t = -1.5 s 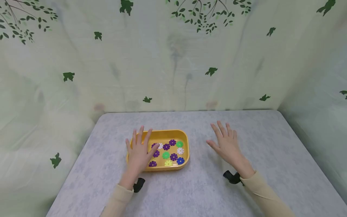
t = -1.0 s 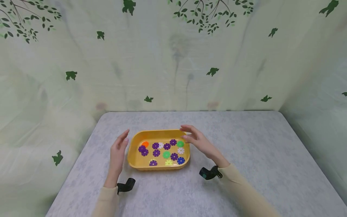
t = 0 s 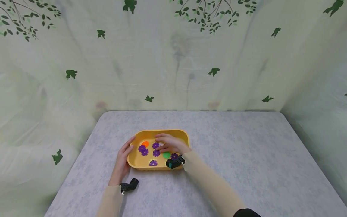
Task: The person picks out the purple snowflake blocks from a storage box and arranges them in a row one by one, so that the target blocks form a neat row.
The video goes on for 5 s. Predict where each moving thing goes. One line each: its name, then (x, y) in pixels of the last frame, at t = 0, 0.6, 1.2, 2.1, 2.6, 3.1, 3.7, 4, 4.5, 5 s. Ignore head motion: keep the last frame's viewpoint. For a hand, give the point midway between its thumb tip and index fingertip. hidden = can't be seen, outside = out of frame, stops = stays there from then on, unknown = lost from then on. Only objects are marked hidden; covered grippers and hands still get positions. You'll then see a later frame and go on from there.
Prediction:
purple snowflake block: (156, 145) (156, 147) (156, 146) (187, 138) (199, 147) (198, 151) stops
right hand: (151, 138) (150, 143) (152, 143) (182, 134) (195, 144) (194, 145) (171, 137) (158, 141) (151, 149) (152, 152)

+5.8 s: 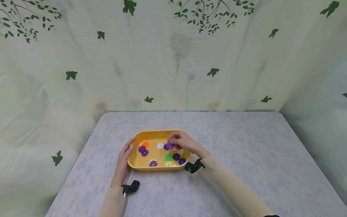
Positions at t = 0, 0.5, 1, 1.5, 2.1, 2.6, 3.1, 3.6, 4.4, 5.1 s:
purple snowflake block: (170, 145) (196, 141) (208, 151) stops
purple snowflake block: (166, 147) (166, 147) (166, 147) (166, 147) (166, 147) (166, 147) (168, 148) (167, 147) (195, 140) (216, 151)
right hand: (165, 141) (192, 139) (205, 148) (203, 143) (171, 139) (160, 141) (160, 145) (162, 145) (191, 137) (212, 147)

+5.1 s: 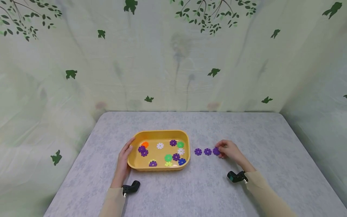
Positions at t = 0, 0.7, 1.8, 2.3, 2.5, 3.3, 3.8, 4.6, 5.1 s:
purple snowflake block: (173, 143) (173, 143) (172, 145) (171, 147) (172, 148) (180, 139) (210, 143) (227, 153) (227, 153)
right hand: (212, 148) (193, 137) (164, 141) (164, 144) (164, 147) (175, 135) (206, 139) (221, 146) (192, 136)

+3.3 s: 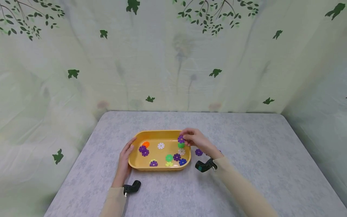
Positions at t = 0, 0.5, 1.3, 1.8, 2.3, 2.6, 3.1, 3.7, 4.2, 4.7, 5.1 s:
purple snowflake block: (181, 139) (211, 143) (228, 153) stops
purple snowflake block: (177, 157) (177, 157) (177, 157) (177, 157) (177, 157) (177, 157) (176, 157) (176, 158) (170, 156) (178, 145) (200, 141)
right hand: (176, 136) (207, 140) (222, 146) (193, 136) (172, 140) (166, 145) (164, 150) (167, 156) (163, 153) (171, 141) (194, 137)

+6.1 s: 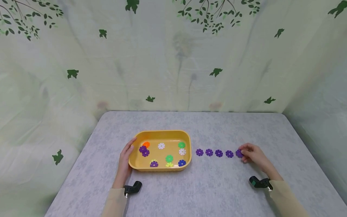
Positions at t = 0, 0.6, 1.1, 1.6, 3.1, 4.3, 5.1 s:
right hand: (235, 150) (219, 140) (181, 141) (154, 148) (147, 163) (149, 167) (151, 157)

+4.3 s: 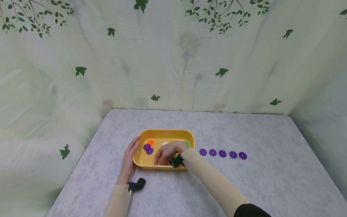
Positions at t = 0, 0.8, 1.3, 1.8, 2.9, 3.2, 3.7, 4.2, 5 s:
purple snowflake block: hidden (160, 158) (175, 144) (211, 140) (253, 156) stops
right hand: (153, 165) (155, 155) (169, 141) (204, 137) (247, 152) (236, 144) (196, 138) (162, 139) (143, 142)

